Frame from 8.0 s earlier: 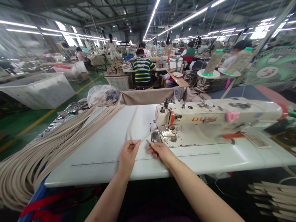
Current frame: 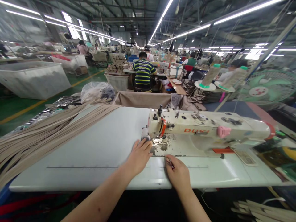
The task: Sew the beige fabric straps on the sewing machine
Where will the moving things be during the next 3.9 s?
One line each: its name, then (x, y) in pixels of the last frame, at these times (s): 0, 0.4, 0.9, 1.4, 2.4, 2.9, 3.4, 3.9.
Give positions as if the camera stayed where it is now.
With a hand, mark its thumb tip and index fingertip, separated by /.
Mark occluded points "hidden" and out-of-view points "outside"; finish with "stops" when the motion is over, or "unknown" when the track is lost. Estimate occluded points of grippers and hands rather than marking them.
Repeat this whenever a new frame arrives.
beige fabric strap: (152, 144) (152, 143) (149, 131) (147, 128) (136, 125) (137, 130) (133, 139) (130, 143)
small thread snips: (170, 163) (170, 163) (169, 163) (169, 164) (168, 164) (168, 164) (174, 165) (223, 193)
left hand: (151, 152)/(153, 144) (150, 152)/(153, 143) (149, 137)/(153, 135) (150, 135)/(154, 132) (148, 144)/(149, 145) (151, 150)/(152, 149) (154, 167)/(155, 152) (153, 165)/(157, 156)
right hand: (169, 161)/(166, 157) (169, 161)/(166, 157) (170, 162)/(166, 158) (170, 164)/(166, 159) (169, 163)/(166, 160) (170, 163)/(166, 157) (173, 164)/(169, 158) (228, 190)/(213, 186)

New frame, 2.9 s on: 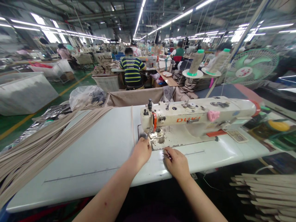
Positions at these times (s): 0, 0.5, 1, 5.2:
beige fabric strap: (133, 128) (129, 137) (127, 142) (153, 147)
small thread snips: (167, 155) (173, 154) (219, 171) hidden
left hand: (149, 144)/(150, 143) (154, 160)/(153, 146) (153, 158)/(155, 149) (150, 152)/(155, 147)
right hand: (168, 154)/(164, 149) (171, 154)/(167, 149) (222, 167)/(210, 166) (181, 164)/(180, 163)

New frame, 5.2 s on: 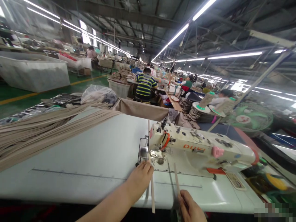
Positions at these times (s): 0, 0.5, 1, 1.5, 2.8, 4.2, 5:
beige fabric strap: (151, 166) (149, 147) (148, 141) (149, 132) hidden (133, 130) (120, 134)
beige fabric strap: (178, 184) (172, 185) (169, 183) (168, 185) (150, 167) (148, 159) (134, 154)
small thread snips: hidden hidden hidden hidden (154, 179) (144, 170) (132, 168)
left hand: (147, 172)/(153, 168) (148, 173)/(152, 169) (147, 171)/(151, 168) (146, 164)/(149, 164) unknown
right hand: (178, 195)/(176, 195) (171, 188)/(170, 179) (169, 187)/(168, 178) (169, 187)/(167, 179) (152, 178)/(150, 167) (145, 168)/(140, 171) (133, 160)/(127, 167)

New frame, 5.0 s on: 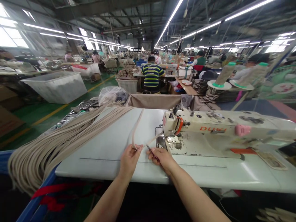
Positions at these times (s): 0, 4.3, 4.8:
beige fabric strap: (152, 141) (168, 146) (169, 148)
left hand: (141, 148)/(140, 148) (165, 153)/(168, 148) (168, 156)/(168, 148)

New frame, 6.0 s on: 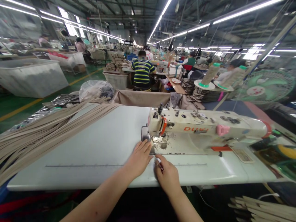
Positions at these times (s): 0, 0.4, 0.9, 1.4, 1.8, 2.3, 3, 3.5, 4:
beige fabric strap: (153, 150) (152, 144) (150, 136) (148, 126) (142, 119) (135, 123) (135, 128) (129, 141) (134, 144)
small thread snips: (160, 164) (160, 165) (159, 165) (159, 166) (158, 167) (158, 168) (160, 166) (192, 181) (225, 198)
left hand: (152, 155)/(152, 144) (151, 150)/(152, 141) (148, 139)/(151, 138) (151, 133)/(155, 131) (148, 137)/(148, 137) (147, 141)/(148, 142) (151, 148)/(152, 148) (153, 162)/(153, 152) (155, 159)/(153, 150)
right hand: (160, 165)/(156, 156) (160, 165)/(156, 157) (160, 165)/(156, 159) (160, 166)/(156, 160) (160, 166)/(156, 161) (160, 167)/(156, 162) (161, 167)/(157, 161) (171, 166)/(166, 167) (237, 194)/(223, 191)

